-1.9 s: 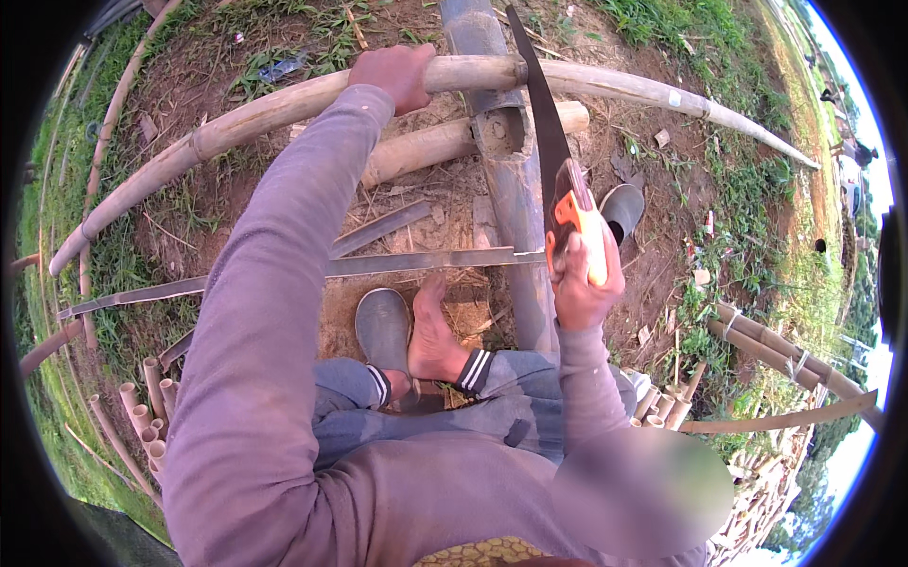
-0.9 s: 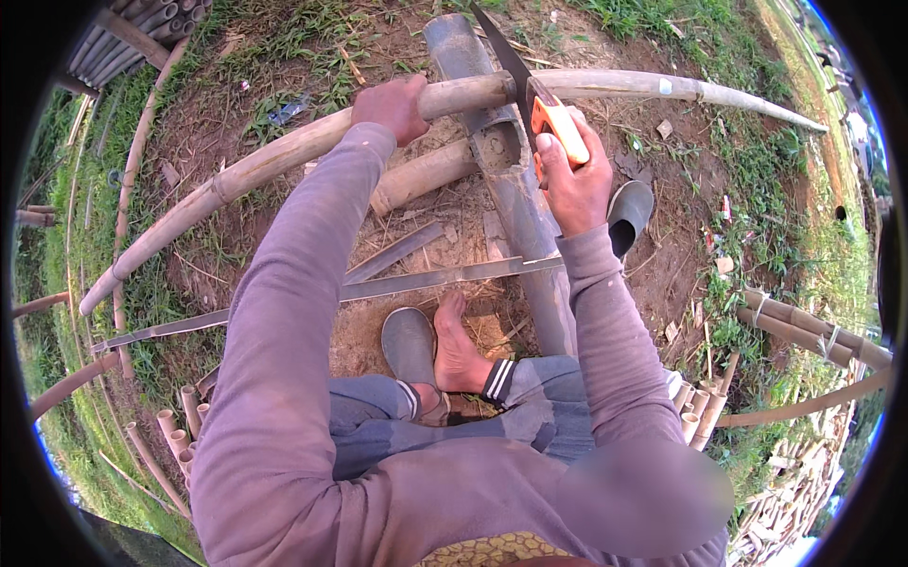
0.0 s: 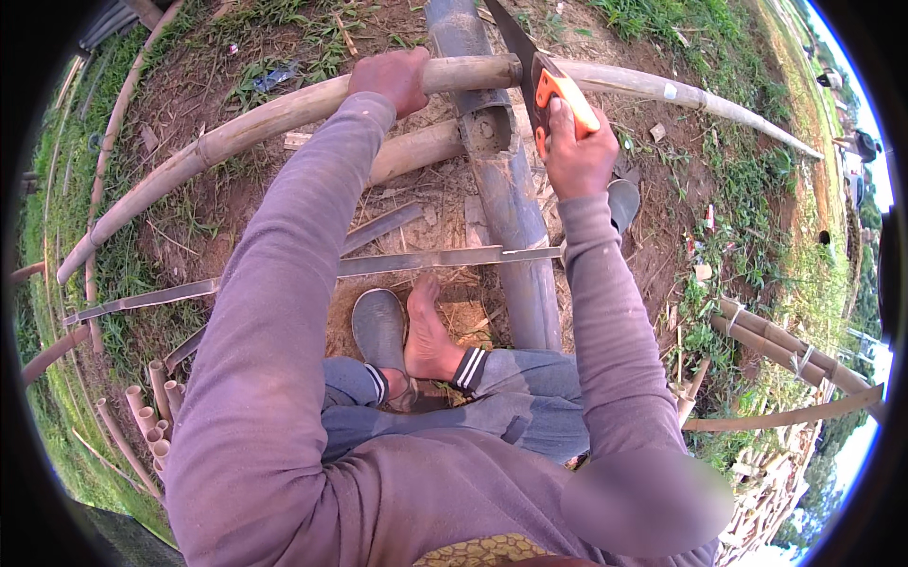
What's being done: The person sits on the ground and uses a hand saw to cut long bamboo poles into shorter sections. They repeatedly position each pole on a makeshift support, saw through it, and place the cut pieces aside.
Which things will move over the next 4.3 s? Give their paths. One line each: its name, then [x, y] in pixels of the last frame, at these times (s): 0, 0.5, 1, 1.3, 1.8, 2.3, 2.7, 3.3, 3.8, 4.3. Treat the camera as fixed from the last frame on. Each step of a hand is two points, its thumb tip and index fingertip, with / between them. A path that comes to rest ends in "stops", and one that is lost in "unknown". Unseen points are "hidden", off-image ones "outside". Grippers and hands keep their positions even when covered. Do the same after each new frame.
hand saw with orange handle: [535, 68] [538, 60] [541, 64] [563, 228] [553, 190] [548, 152] [537, 61] [527, 67] [529, 69] [602, 207]
thick bamboo pole: [291, 109] [305, 103] [305, 104] [296, 108] [292, 111] [292, 110] [305, 101] [297, 105] [295, 107] [256, 160]
left hand: [418, 90]/[416, 69] [423, 88]/[422, 67] [428, 89]/[426, 68] [418, 94]/[413, 67] [414, 98]/[409, 73] [411, 94]/[409, 72] [423, 89]/[423, 66] [418, 92]/[416, 63] [419, 93]/[415, 67] [420, 143]/[414, 110]
right hand: [553, 103]/[559, 103] [556, 98]/[562, 101] [558, 86]/[560, 98] [570, 317]/[578, 309] [565, 275]/[573, 267] [566, 216]/[569, 219] [551, 85]/[558, 95] [541, 100]/[546, 113] [548, 97]/[550, 108] [564, 261]/[610, 240]

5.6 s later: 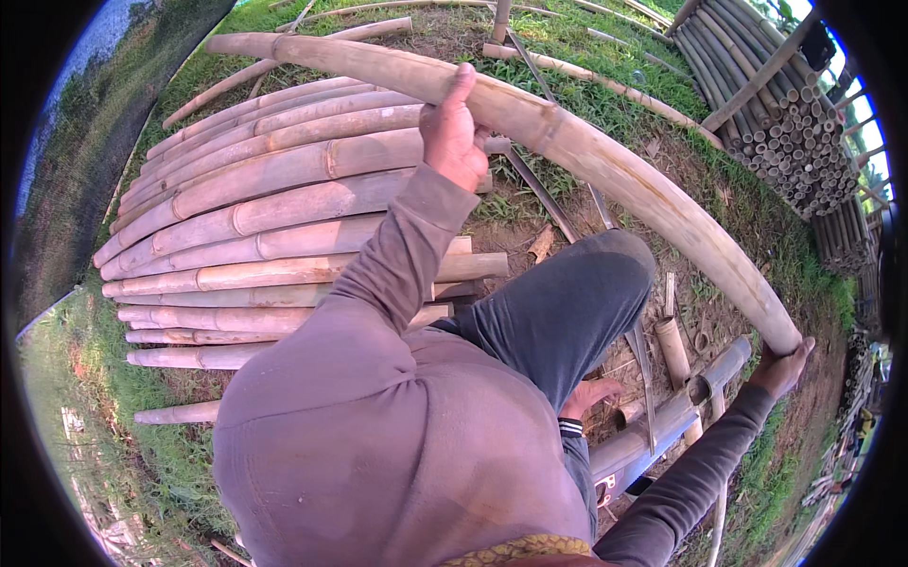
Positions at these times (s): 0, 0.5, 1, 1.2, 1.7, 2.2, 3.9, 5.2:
thick bamboo pole: [546, 128] [319, 112] [362, 109] [371, 101] hidden hidden hidden hidden
slender bamboo pole: [719, 468] [719, 468] [719, 468] [719, 468] [719, 468] [719, 468] [716, 323] [673, 248]
thin bamboo measuring strip: [613, 234] [613, 234] [602, 267] [597, 271] [595, 282] [570, 257] [570, 257] [589, 220]
left hand: [461, 67]/[460, 75] [361, 116]/[334, 96] [329, 128]/[319, 98] [333, 109]/[335, 112] [485, 127]/[473, 104] [716, 293]/[730, 291] [584, 80]/[593, 55] [602, 165]/[604, 173]
right hand: [810, 340]/[799, 330] [632, 210]/[649, 197] [641, 459]/[637, 466] [628, 465]/[621, 471] [646, 446]/[642, 452] [643, 461]/[639, 461] [734, 461]/[728, 444] [645, 408]/[661, 400]

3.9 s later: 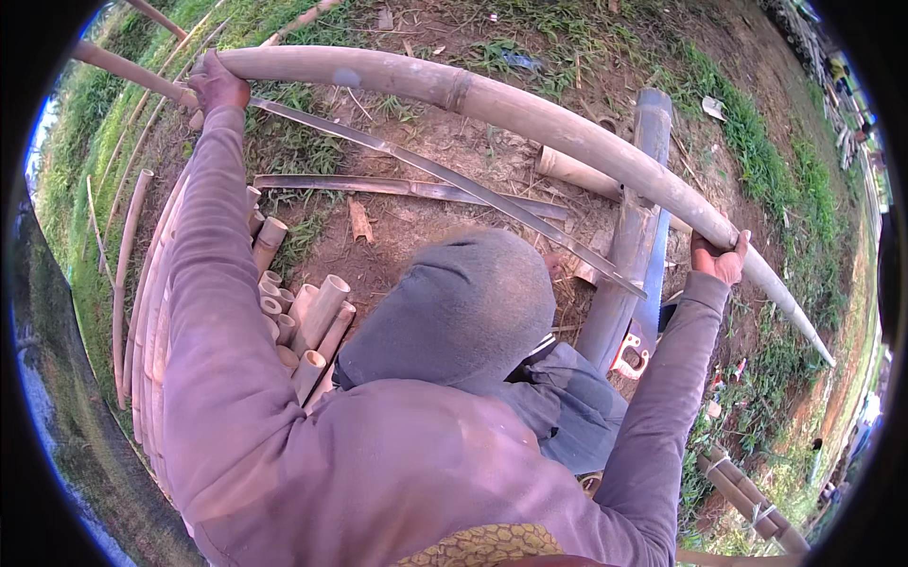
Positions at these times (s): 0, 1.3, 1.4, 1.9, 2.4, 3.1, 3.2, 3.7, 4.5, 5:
hand saw with orange handle: [648, 301] [648, 301] [648, 301] [648, 301] [648, 301] [648, 301] [648, 301] [643, 297] [650, 344] [674, 326]
slender bamboo pole: [567, 130] [467, 87] [467, 87] [467, 87] [467, 87] [620, 173] [628, 183] stops
thin bamboo measuring strip: [418, 163] [392, 131] [402, 131] [414, 122] [463, 142] [569, 138] [572, 142] [576, 137] stops
left hand: [234, 76]/[216, 53] [335, 97]/[346, 99] [339, 96]/[350, 91] [363, 93]/[374, 84] [363, 86]/[370, 84] [552, 139]/[570, 122] [549, 136]/[568, 121] [543, 132]/[562, 117] stops
right hand: [746, 231]/[725, 214] [593, 259]/[601, 240] [598, 265]/[609, 241] [626, 262]/[638, 238] [632, 235]/[642, 213] [644, 188]/[657, 176] [667, 226]/[682, 221] [603, 346]/[610, 350] [640, 400]/[645, 408] [648, 384]/[649, 394]

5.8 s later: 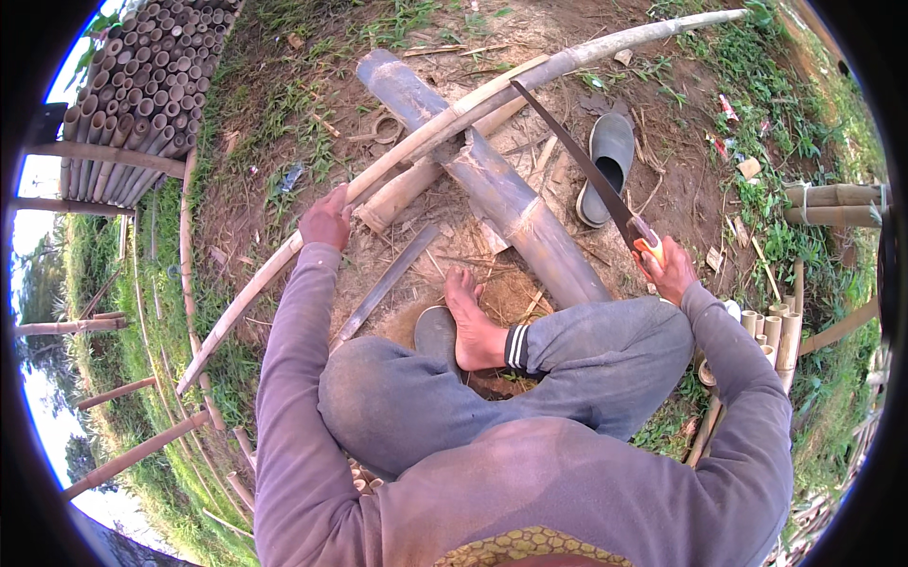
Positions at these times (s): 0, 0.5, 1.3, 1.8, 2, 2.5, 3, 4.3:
hand saw with orange handle: [602, 184] [656, 182] [601, 128] [530, 128] [560, 139] [605, 172] [497, 145] [509, 168]
slender bamboo pole: [440, 137] [437, 129] [433, 134] [385, 133] [392, 130] [400, 119] [394, 125] [382, 136]
thin bamboo measuring strip: [357, 186] [354, 192] [426, 306] stops
left hand: [349, 208]/[343, 183] [342, 225]/[333, 201] [348, 209]/[338, 187] [364, 175]/[342, 135] [401, 145]/[375, 128] [408, 126]/[385, 109] [424, 91]/[405, 103] [428, 91]/[402, 104]
right hand: [644, 253]/[656, 252] [676, 259]/[683, 261] [599, 231]/[614, 204] [545, 198]/[556, 174] [561, 208]/[568, 184] [611, 250]/[620, 224] [517, 213]/[536, 182] [527, 218]/[537, 190]

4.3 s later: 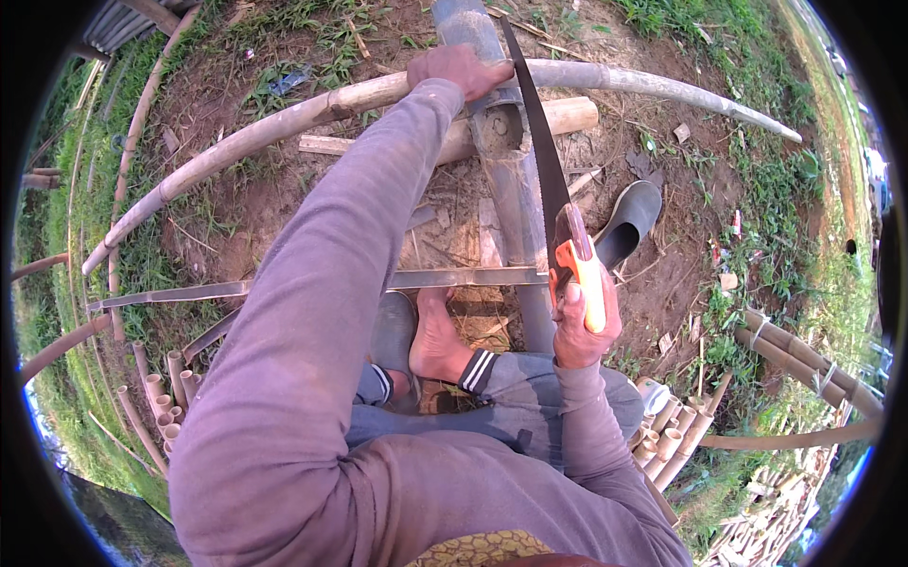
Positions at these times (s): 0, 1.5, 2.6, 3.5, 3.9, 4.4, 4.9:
hand saw with orange handle: [556, 198] [557, 226] [560, 225] [540, 118] [546, 123] [574, 208] [558, 134]
slender bamboo pole: [423, 82] [389, 89] [386, 89] [392, 87] [397, 86] [403, 80] [407, 78]
left hand: [512, 69]/[466, 62] [413, 90]/[415, 77] [411, 86]/[417, 76] [416, 87]/[418, 78] [419, 84]/[421, 76] stops
right hand: [569, 275]/[585, 246] [568, 315]/[584, 283] [571, 307]/[587, 281] [561, 178]/[568, 170] [569, 196]/[580, 178] [593, 292]/[615, 258] [580, 200]/[594, 176]

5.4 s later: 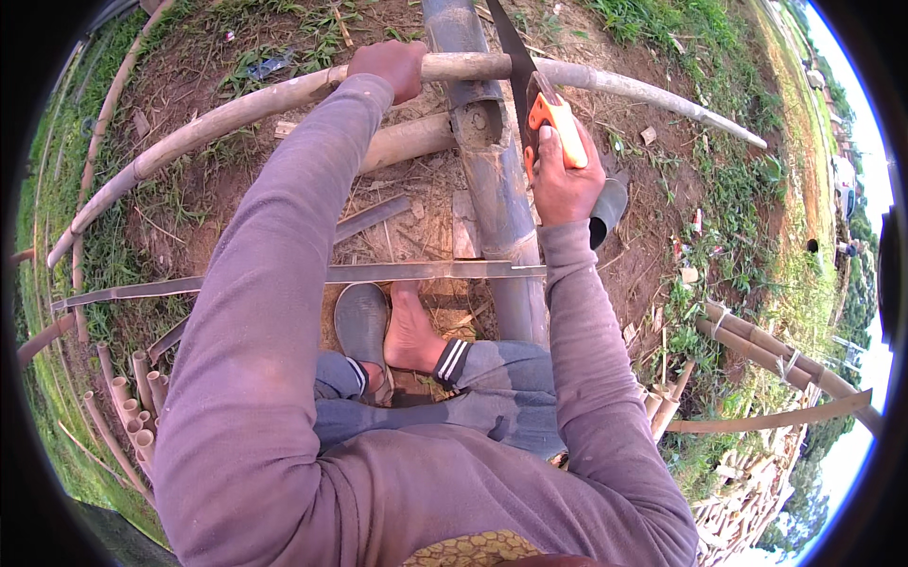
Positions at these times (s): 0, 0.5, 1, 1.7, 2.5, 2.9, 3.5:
hand saw with orange handle: [533, 91] [534, 71] [534, 93] [527, 59] [533, 153] [527, 77] [528, 99]
right hand: [547, 142]/[558, 125] [544, 109]/[558, 94] [545, 146]/[557, 132] [540, 91]/[545, 82] [543, 202]/[555, 183] [539, 125]/[548, 111] [537, 142]/[547, 125]

